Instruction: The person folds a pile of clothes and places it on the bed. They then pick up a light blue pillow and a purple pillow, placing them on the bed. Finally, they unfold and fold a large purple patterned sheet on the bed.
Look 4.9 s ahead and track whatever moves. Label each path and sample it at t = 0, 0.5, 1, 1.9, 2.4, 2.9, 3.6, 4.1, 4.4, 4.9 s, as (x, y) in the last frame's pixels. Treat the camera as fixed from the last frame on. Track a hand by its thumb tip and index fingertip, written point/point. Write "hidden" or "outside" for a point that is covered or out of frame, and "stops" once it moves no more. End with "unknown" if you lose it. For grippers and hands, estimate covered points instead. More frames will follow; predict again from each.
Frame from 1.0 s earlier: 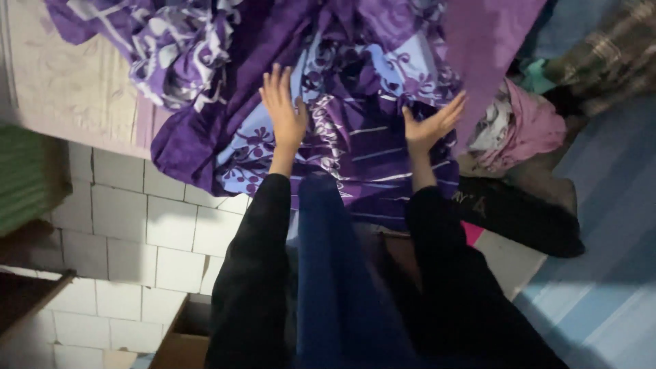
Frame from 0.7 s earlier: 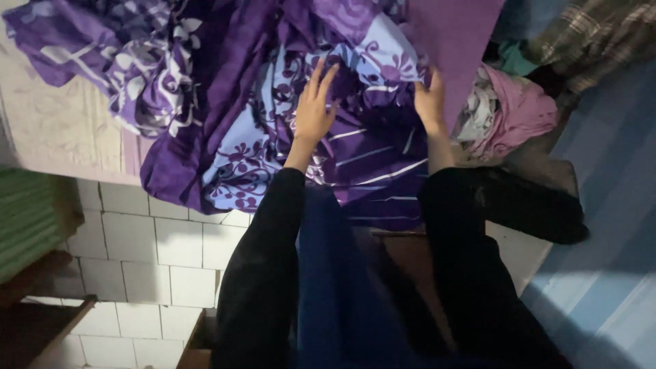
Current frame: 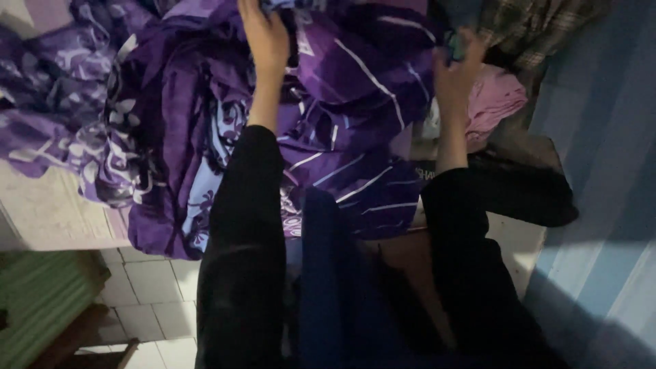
large purple patterned sheet: (299, 118) (304, 114) (297, 105) (330, 59) (323, 47) (320, 29) (324, 34) (311, 41) (298, 27) (290, 65)
left hand: (273, 20)/outside (316, 69)/(335, 38) (346, 61)/(375, 44) (336, 1)/outside outside outside outside outside (354, 51)/(351, 15) (332, 86)/(332, 70)
right hand: (438, 49)/(459, 31) (391, 78)/(433, 62) (357, 113)/(358, 113) (499, 5)/outside outside outside outside outside outside (345, 39)/(369, 36)

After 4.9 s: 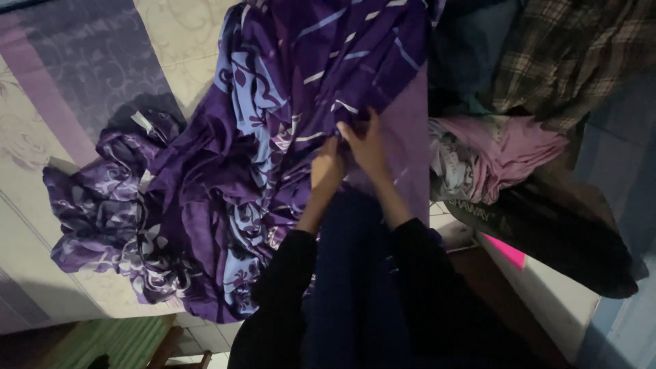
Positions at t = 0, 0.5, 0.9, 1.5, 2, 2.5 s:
large purple patterned sheet: (292, 149) (314, 155) (316, 143) (311, 127) (312, 122) (299, 133)
left hand: (340, 153)/(338, 137) (305, 124)/(295, 90) (258, 85)/(241, 57) (200, 39)/(195, 21) (215, 26)/(187, 2) (232, 60)/(213, 53)
right hand: (343, 123)/(370, 107) (484, 54)/(490, 33) (452, 60)/(468, 29) outside outside (313, 8)/outside

